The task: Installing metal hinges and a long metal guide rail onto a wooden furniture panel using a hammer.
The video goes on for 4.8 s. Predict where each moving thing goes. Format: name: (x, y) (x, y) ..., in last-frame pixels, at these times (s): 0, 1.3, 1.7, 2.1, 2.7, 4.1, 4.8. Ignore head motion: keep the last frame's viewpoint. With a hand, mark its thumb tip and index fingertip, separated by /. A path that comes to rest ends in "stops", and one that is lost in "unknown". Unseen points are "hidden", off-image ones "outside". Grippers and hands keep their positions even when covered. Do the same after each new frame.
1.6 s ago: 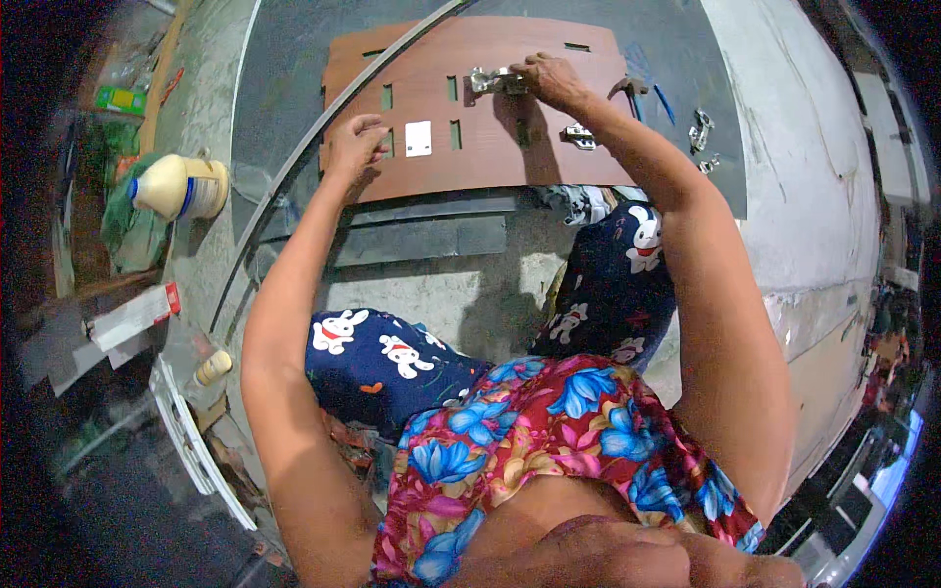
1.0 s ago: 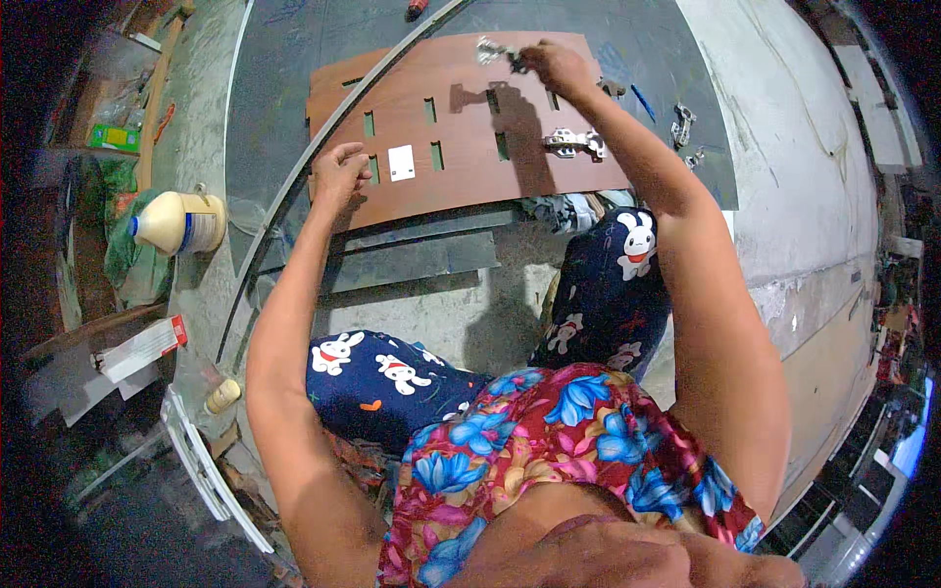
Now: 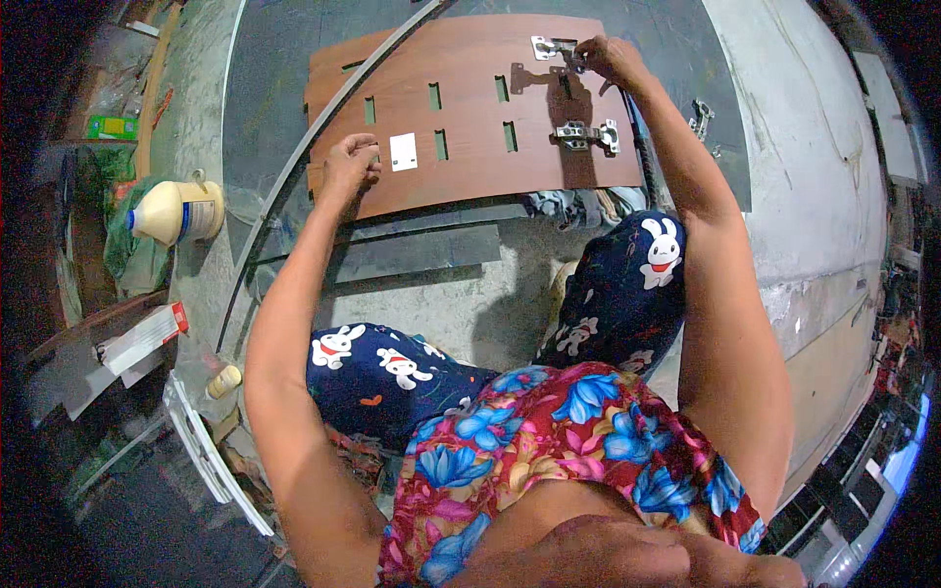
metal cabinet hinge: (560, 51) (556, 81) stops
metal cabinet hinge: (701, 118) (701, 118) (701, 118) (701, 118) (701, 120) (449, 74) (434, 85)
left hand: (377, 146)/(375, 138) (374, 142)/(372, 131) (377, 147)/(377, 139) (369, 154)/(367, 145) (352, 165)/(350, 157) (367, 141)/(362, 132) (360, 148)/(354, 137)
right hand: (588, 56)/(582, 50) (588, 63)/(581, 46) (719, 119)/(722, 109) (717, 149)/(724, 152) (707, 130)/(712, 136) (483, 61)/(482, 60) (470, 73)/(466, 68)

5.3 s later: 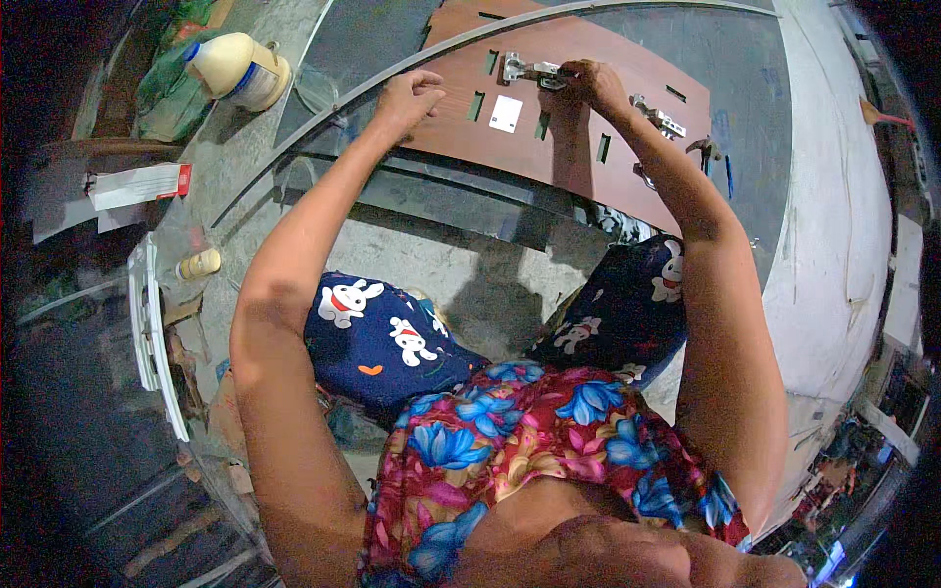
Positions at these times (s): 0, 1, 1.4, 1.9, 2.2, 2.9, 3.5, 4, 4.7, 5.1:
metal cabinet hinge: hidden hidden hidden (735, 250) (729, 246) (632, 115) (534, 118) (541, 117) (588, 131) (583, 136)
left hand: (442, 90)/(440, 78) (441, 93)/(438, 83) (427, 95)/(425, 86) (441, 96)/(442, 87) (425, 95)/(426, 85) (496, 90)/(500, 50) (499, 115)/(499, 73) (516, 120)/(511, 107) (521, 125)/(519, 116) (504, 118)/(503, 108)
right hand: (567, 77)/(564, 70) (571, 81)/(567, 69) (681, 44)/(690, 34) (739, 236)/(748, 246) (716, 237)/(715, 252) (642, 114)/(626, 108) (546, 111)/(534, 110) (546, 129)/(538, 110) (593, 130)/(590, 121) (590, 130)/(586, 123)

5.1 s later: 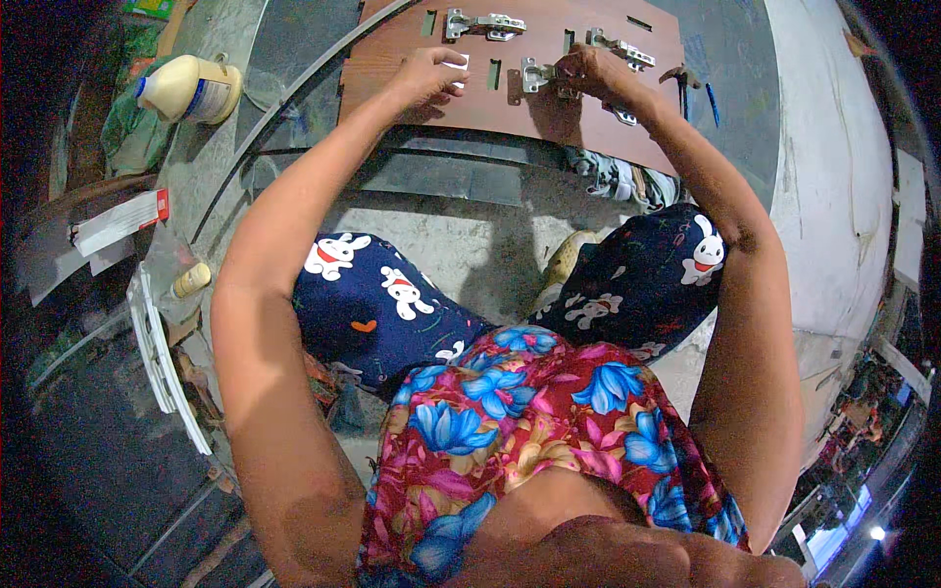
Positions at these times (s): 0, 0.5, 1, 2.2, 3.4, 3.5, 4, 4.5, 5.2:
metal cabinet hinge: (551, 76) (555, 81) (554, 81) (553, 80) (535, 67) (540, 63) (557, 72) stops
left hand: (468, 75)/(467, 65) (468, 69)/(465, 60) (463, 71)/(460, 62) (458, 68)/(456, 58) (439, 68)/(436, 59) (438, 68)/(436, 58) (444, 64)/(442, 56) stops

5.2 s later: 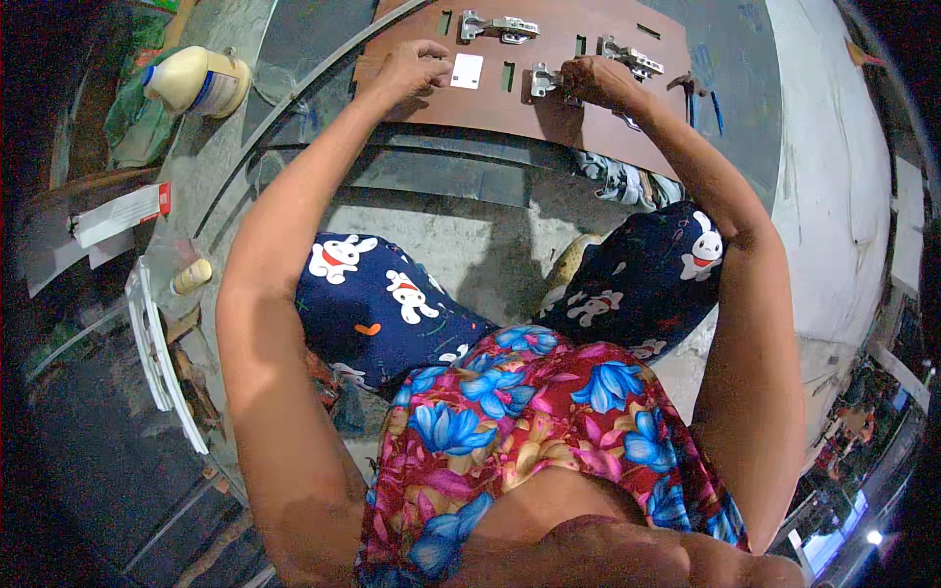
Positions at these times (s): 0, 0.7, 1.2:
left hand: (451, 66)/(447, 58) (424, 62)/(421, 53) (413, 63)/(410, 54)
right hand: (565, 83)/(571, 80) (569, 46)/(578, 31) (768, 61)/(768, 60)

